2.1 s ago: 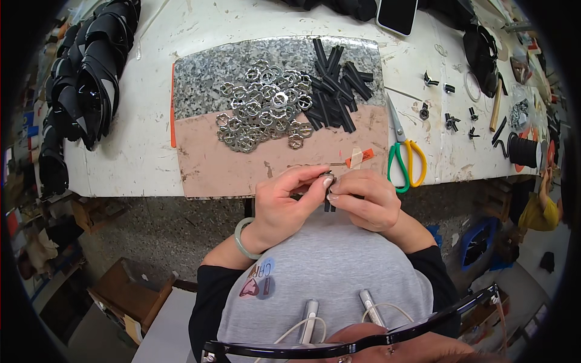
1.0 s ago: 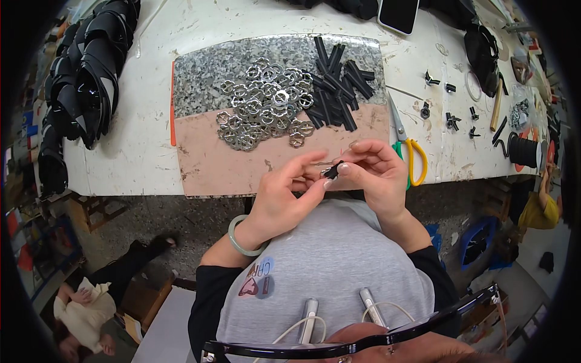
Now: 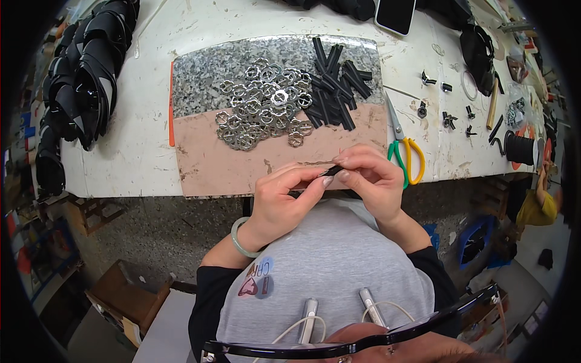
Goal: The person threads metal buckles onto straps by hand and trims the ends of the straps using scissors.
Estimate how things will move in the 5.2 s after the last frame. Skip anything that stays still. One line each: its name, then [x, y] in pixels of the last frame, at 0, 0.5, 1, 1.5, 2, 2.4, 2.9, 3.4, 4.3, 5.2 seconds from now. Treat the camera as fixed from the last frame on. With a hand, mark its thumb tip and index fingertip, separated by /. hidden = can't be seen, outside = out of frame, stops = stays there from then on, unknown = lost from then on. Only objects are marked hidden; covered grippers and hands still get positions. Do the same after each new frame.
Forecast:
metal buckle with black strap: [331, 171] [329, 164] [329, 164] [336, 171] [338, 177] [342, 181] [345, 203] [339, 191] [322, 182] [322, 199]
left hand: [321, 183]/[324, 171] [319, 177]/[321, 165] [320, 177]/[321, 168] [326, 185]/[326, 175] [330, 189]/[333, 179] [332, 196]/[334, 188] [333, 213]/[338, 204] [326, 201]/[331, 192] [312, 190]/[313, 181] [312, 209]/[314, 203]
right hand: [343, 179]/[343, 164] [343, 170]/[341, 160] [341, 170]/[339, 155] [340, 175]/[350, 159] [341, 192]/[344, 181] [344, 195]/[356, 186] [348, 218]/[355, 212] [345, 203]/[349, 192] [331, 199]/[338, 190] [336, 205]/[340, 182]

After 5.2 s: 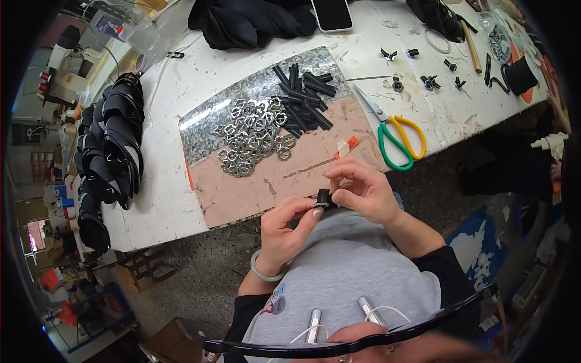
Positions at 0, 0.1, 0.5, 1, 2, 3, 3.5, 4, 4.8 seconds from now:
green and yellow scissors: [389, 123] [389, 123] [389, 123] [389, 123] [389, 123] [389, 123] [389, 123] [389, 123] [418, 156]
metal buckle with black strap: [322, 200] [323, 202] [319, 198] [323, 200] [322, 202] [313, 198] [320, 201] [325, 199] [316, 187]
left hand: [316, 212]/[316, 205] [318, 215]/[317, 208] [313, 209]/[311, 206] [323, 210]/[318, 197] [321, 212]/[321, 205] [306, 205]/[303, 186] [315, 211]/[316, 194] [322, 209]/[325, 198] [312, 197]/[315, 183]
right hand: [333, 199]/[329, 176] [332, 204]/[326, 185] [330, 203]/[325, 190] [332, 198]/[328, 189] [334, 198]/[327, 171] [328, 201]/[323, 169] [334, 203]/[325, 168] [336, 198]/[331, 166] [406, 180]/[407, 139]

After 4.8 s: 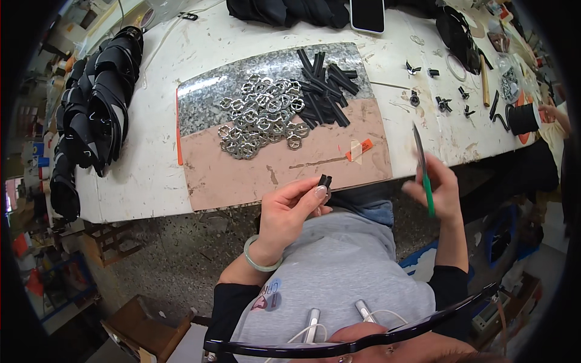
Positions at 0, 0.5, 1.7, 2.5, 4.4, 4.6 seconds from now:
green and yellow scissors: [424, 171] [384, 198] [379, 201] [384, 208] [413, 120] [413, 120]
metal buckle with black strap: [324, 184] [328, 190] [332, 195] [331, 198] [352, 168] [373, 171]
left hand: [319, 194]/[323, 180] [325, 201]/[330, 185] [327, 208]/[330, 196] [329, 209]/[333, 204] [364, 177]/[365, 169] [388, 181]/[392, 162]
right hand: [409, 191]/[416, 153] [378, 235]/[390, 182] [374, 240]/[383, 188] [377, 245]/[387, 198] [400, 159]/[405, 142] [406, 166]/[404, 160]

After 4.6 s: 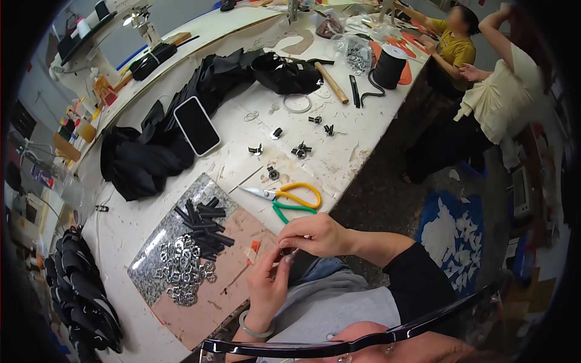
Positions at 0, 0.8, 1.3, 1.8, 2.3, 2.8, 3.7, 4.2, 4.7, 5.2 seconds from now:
green and yellow scissors: [279, 196] [275, 200] [283, 190] [149, 219] [121, 252] stops
metal buckle with black strap: [286, 251] [311, 140] stops
black thread snips: [102, 208] [102, 208] [102, 208] [102, 208] [100, 213] [111, 221] [276, 212] stops
silver metal buckle: hidden hidden hidden hidden hidden hidden hidden [211, 281] [187, 300] [225, 301]
short black strap: hidden hidden hidden hidden hidden hidden hidden [225, 245] [228, 270] [232, 298]
left hand: [287, 261]/[279, 246] [262, 359]/outside [204, 334]/[180, 321] [150, 280]/[148, 273] [169, 278]/[162, 271] [168, 277]/[162, 271] [205, 277]/[203, 268] [216, 287]/[210, 282] [184, 305]/[180, 297] [216, 306]/[219, 292]
right hand: [287, 244]/[282, 240] [303, 214]/[288, 192] [309, 204]/[300, 177] [177, 218]/[155, 201] [109, 222]/[113, 216] [119, 219]/[121, 214] [230, 241]/[233, 231] [234, 241]/[231, 236] [243, 323]/[240, 320] [244, 299]/[235, 293]

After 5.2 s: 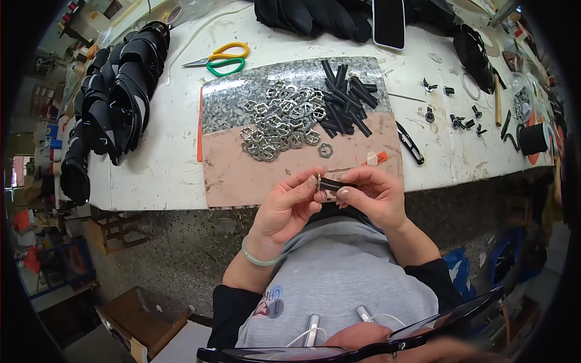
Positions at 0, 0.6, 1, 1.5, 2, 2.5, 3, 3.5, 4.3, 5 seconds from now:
silver metal buckle: [318, 182] [324, 190] [323, 191] [325, 196] [322, 192] [327, 191] [323, 190] [319, 189] [329, 197] [327, 190]
short black strap: [332, 185] [329, 193] [330, 195] [329, 198] [332, 191] [328, 198] [326, 190] [326, 197] [330, 203] [330, 190]
left hand: [305, 180]/[319, 168] [310, 187]/[323, 174] [310, 189]/[321, 175] [312, 193]/[324, 179] [311, 190]/[324, 177] [315, 192]/[324, 178] [316, 197]/[320, 184] [313, 197]/[313, 188] [320, 201]/[321, 189] [330, 201]/[329, 181]
right hand: [345, 196]/[340, 183] [339, 194]/[336, 181] [340, 197]/[337, 185] [339, 199]/[335, 186] [344, 195]/[341, 183] [339, 201]/[333, 188] [338, 209]/[333, 211] [342, 214]/[335, 209] [344, 209]/[336, 206] [339, 191]/[335, 180]

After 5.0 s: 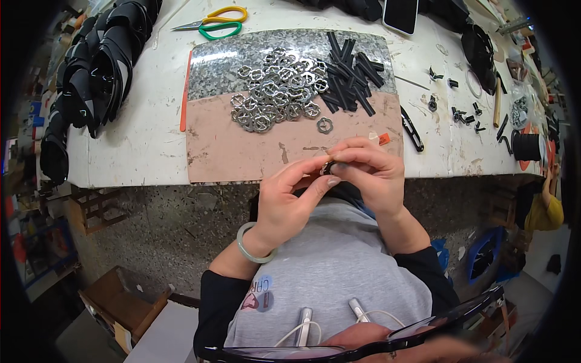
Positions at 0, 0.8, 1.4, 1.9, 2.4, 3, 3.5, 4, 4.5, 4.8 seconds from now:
silver metal buckle: [326, 168] [328, 167] [334, 166] [332, 169] [331, 170] [333, 185] [330, 191] [325, 193] [331, 189] [349, 185]
short black strap: [330, 168] [329, 166] [335, 166] [334, 173] [331, 170] [335, 189] [332, 189] [335, 186] [340, 183] [355, 182]
left hand: [329, 179]/[329, 158] [317, 175]/[315, 163] [321, 179]/[320, 169] [323, 185]/[321, 170] [321, 185]/[319, 171] [319, 192]/[323, 182] [319, 196]/[322, 183] [316, 200]/[317, 188] [318, 196]/[324, 183] [309, 183]/[319, 167]
right hand: [339, 169]/[337, 157] [346, 170]/[337, 168] [348, 169]/[347, 158] [342, 180]/[352, 167] [333, 184]/[345, 173] [345, 190]/[338, 177] [348, 185]/[337, 176] [348, 183]/[342, 180] [344, 189]/[336, 163] [366, 175]/[369, 168]

